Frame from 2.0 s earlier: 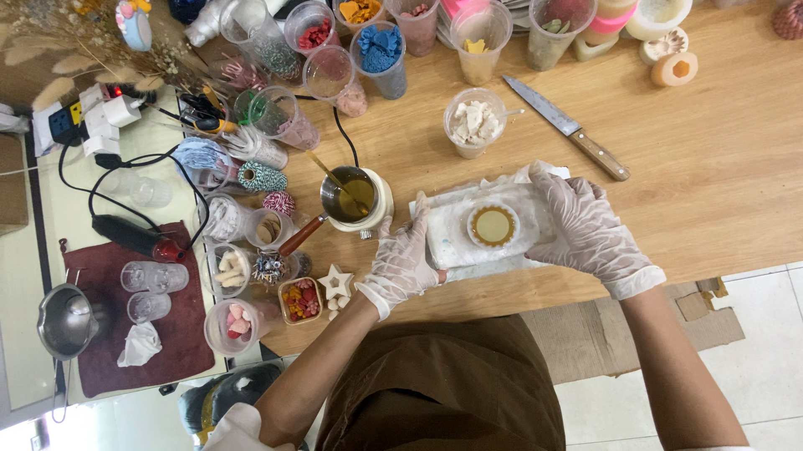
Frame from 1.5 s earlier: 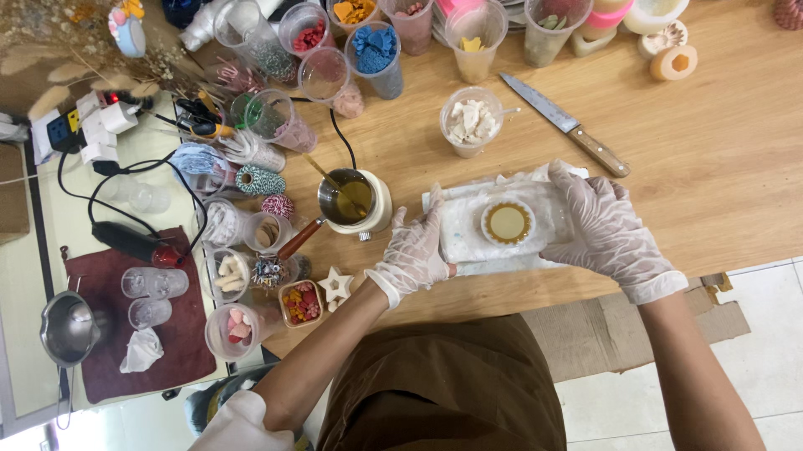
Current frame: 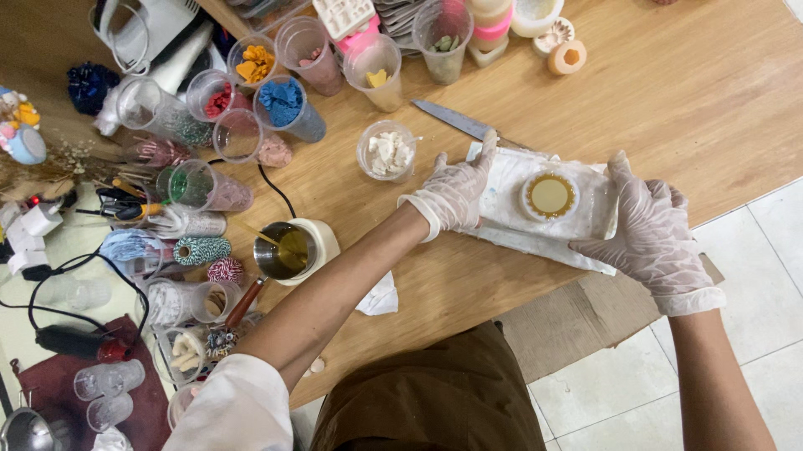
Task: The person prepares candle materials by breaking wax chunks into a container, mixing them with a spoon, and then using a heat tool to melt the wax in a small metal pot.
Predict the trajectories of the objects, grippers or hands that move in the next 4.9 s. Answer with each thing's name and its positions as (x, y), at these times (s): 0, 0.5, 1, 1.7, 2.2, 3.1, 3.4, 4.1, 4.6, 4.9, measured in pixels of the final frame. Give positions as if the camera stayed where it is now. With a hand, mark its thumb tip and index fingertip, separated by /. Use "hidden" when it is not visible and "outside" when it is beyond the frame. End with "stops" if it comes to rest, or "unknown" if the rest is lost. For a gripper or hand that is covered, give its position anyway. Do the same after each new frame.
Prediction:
white box with wrapped block on top: (547, 207) (555, 206) (518, 184) stops
round mold filled with yellow wax: (550, 195) (564, 188) (547, 185) (547, 185) (547, 185) (547, 185) (547, 185) hidden hidden hidden
small saucepan with wooden handle: (284, 251) (284, 251) (284, 251) (284, 251) (284, 251) (284, 251) (284, 251) (284, 251) (286, 247) (305, 247)
left hand: (472, 225)/(485, 133) (485, 204)/(514, 110) (442, 267)/(437, 208) (147, 429)/(178, 358) (120, 443)/(173, 360) (181, 384)/(169, 380) (175, 403)/(162, 399) outside outside outside
right hand: (575, 262)/(618, 157) (580, 254)/(642, 157) (600, 220)/(648, 173) outside/(195, 442) outside (326, 247)/(330, 250) (316, 260)/(319, 262) (242, 326)/(248, 318) (276, 271)/(285, 281) (293, 264)/(297, 274)

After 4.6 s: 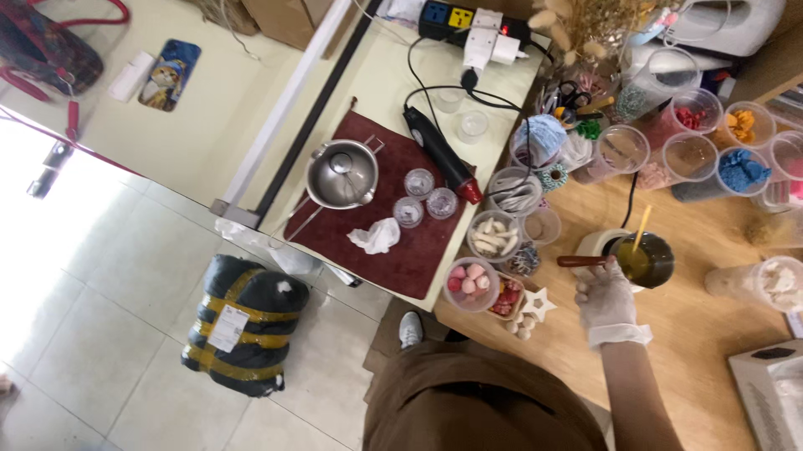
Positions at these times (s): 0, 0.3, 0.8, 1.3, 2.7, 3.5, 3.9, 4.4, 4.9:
small saucepan with wooden handle: (641, 259) (638, 270) (634, 263) (606, 176) (364, 133) stops
steel melting pot with wire handle: (343, 174) (343, 174) (331, 171) (265, 155) (617, 221) (679, 250) stops
metal spoon: (340, 163) (340, 163) (333, 161) (264, 145) (607, 200) (665, 232) stops
left hand: (329, 322)/(316, 300) (312, 326)/(294, 304) (300, 223)/(290, 216) (252, 228)/(238, 246) (528, 259)/(519, 251) (629, 272)/(617, 256) (610, 286)/(637, 222) (401, 258)/(393, 202) (387, 285)/(395, 258)
right hand: (608, 259)/(588, 266) (611, 267)/(601, 274) (592, 261)/(589, 264) (568, 221)/(559, 226) (616, 302)/(636, 298) (647, 274)/(682, 277) (624, 315)/(660, 301) (536, 263)/(537, 256) (534, 318)/(537, 314)

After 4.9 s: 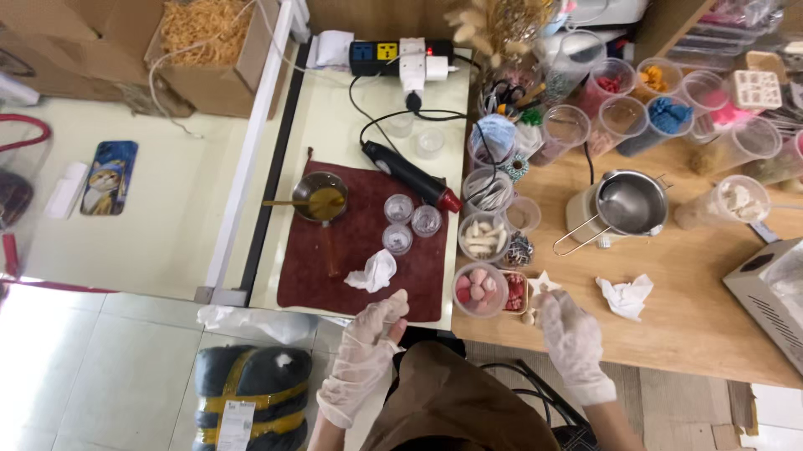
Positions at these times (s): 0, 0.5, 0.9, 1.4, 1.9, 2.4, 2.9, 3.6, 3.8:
metal spoon: (612, 192) (612, 192) (612, 192) (612, 192) (612, 192) (612, 192) (629, 197) (662, 185) (666, 184)
clear cup of purple wax chunks: (561, 133) (561, 133) (561, 133) (560, 132) (614, 103) (627, 176) (612, 177) stops
left hand: (403, 321)/(401, 292) (451, 304)/(453, 274) (598, 204)/(611, 170) (570, 155)/(575, 137) (643, 128)/(663, 106) (711, 207)/(671, 118) (628, 194)/(666, 146) (637, 163)/(681, 141) (641, 165)/(685, 141)
right hand: (546, 301)/(545, 296) (605, 313)/(590, 313) (700, 326)/(679, 324) (751, 283)/(738, 275) (736, 219)/(767, 185) (622, 235)/(649, 179) (672, 213)/(672, 228) (707, 216)/(701, 226) (712, 215)/(705, 225)

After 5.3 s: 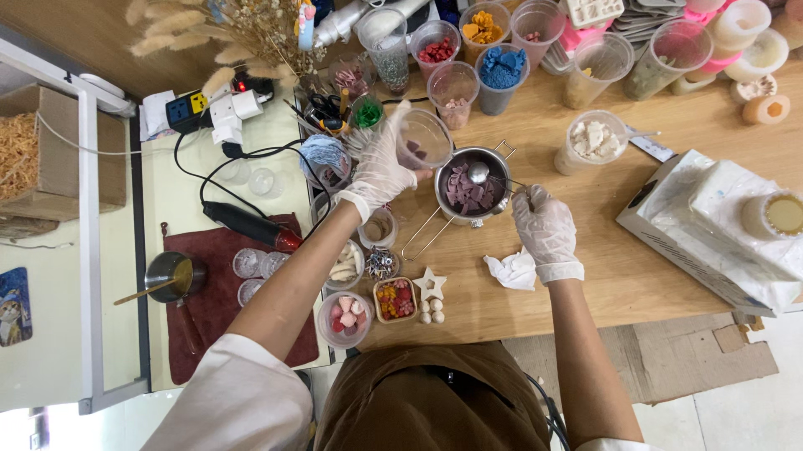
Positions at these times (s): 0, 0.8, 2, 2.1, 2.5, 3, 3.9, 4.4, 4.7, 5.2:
small saucepan with wooden handle: (174, 277) (174, 277) (174, 277) (174, 277) (163, 277) (147, 276) stops
clear cup of purple wax chunks: (420, 142) (417, 128) (452, 108) stops
black heat gun with red nozzle: (250, 224) (250, 224) (250, 224) (250, 224) (241, 227) (290, 209) (325, 140) (343, 154) stops
left hand: (428, 179)/(403, 102) (429, 156)/(391, 123) (181, 364)/(159, 366) (193, 355)/(166, 348) (149, 347)/(133, 332) (184, 344)/(145, 315) (223, 237)/(206, 212) (263, 187)/(191, 141) (268, 193)/(202, 154) (270, 195)/(197, 150)
right hand: (516, 196)/(520, 197) (554, 242)/(549, 223) (258, 334)/(257, 310) (233, 356)/(232, 339) (161, 302)/(167, 278) (212, 232)/(213, 208) (192, 162)/(181, 116) (226, 167)/(225, 125) (228, 167)/(229, 133) (238, 167)/(233, 136)

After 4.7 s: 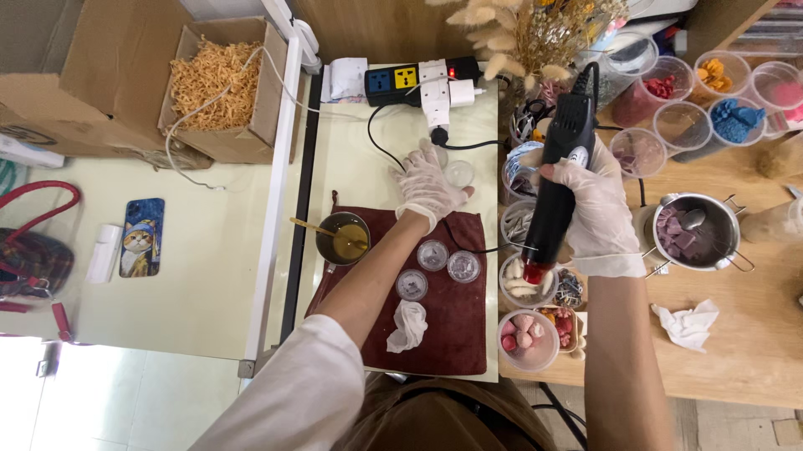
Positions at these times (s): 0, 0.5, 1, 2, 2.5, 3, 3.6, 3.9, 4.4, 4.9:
black heat gun with red nozzle: (560, 178) (564, 177) (565, 179) (546, 180) (574, 190) (469, 40) (485, 182) (446, 156) (445, 165) (431, 160)
small clear tealight cup: (433, 158) hidden hidden hidden hidden hidden hidden (397, 236) stops
small clear tealight cup: (459, 174) (459, 174) (459, 174) (459, 174) (476, 151) (456, 224) (446, 220) stops
left hand: (471, 192)/(418, 137) (473, 195)/(417, 132) (478, 185)/(471, 129) (400, 250)/(409, 225) (475, 166)/(489, 154) (452, 257)/(475, 221) (449, 243)/(431, 162) (409, 172)/(395, 158) (359, 125)/(367, 125) (356, 174)/(342, 173)
right hand: (546, 171)/(555, 138) (550, 173)/(554, 141) (557, 175)/(562, 141) (532, 176)/(534, 142) (564, 195)/(579, 163) (429, 74)/(445, 29) (449, 182)/(451, 148) (420, 167)/(421, 124) (408, 177)/(384, 140) (402, 172)/(395, 159)

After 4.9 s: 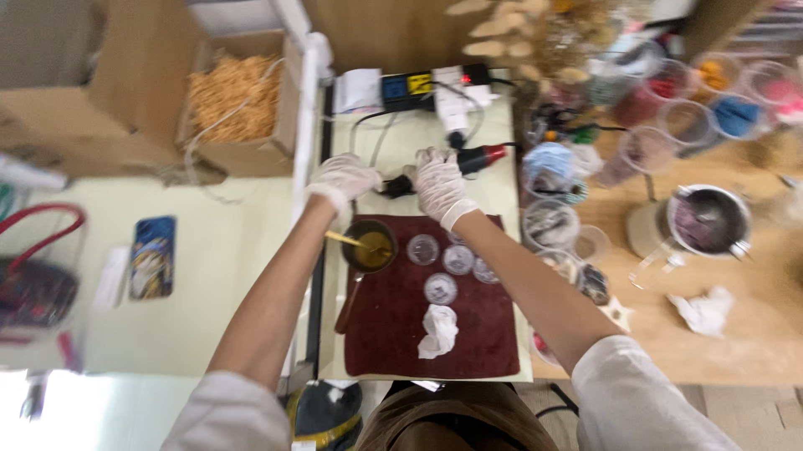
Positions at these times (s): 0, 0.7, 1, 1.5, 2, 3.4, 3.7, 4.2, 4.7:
clear cup of white wax chunks: (772, 218) (772, 218) (759, 200) (795, 197) (566, 211) (424, 257) (417, 259) (522, 225) (498, 233)
left hand: (377, 185)/(360, 185) (573, 215)/(570, 209) (584, 230)/(577, 223) (585, 255)/(582, 242) (648, 280)/(661, 232) (392, 320)/(397, 275) (378, 306)/(381, 262) (367, 257)/(369, 231) (363, 244)/(359, 244)
right hand: (421, 182)/(412, 169) outside (777, 205)/outside outside (635, 280)/(660, 197) (390, 330)/(405, 257) (392, 336)/(400, 257) (478, 294)/(499, 230) (460, 303)/(475, 238)

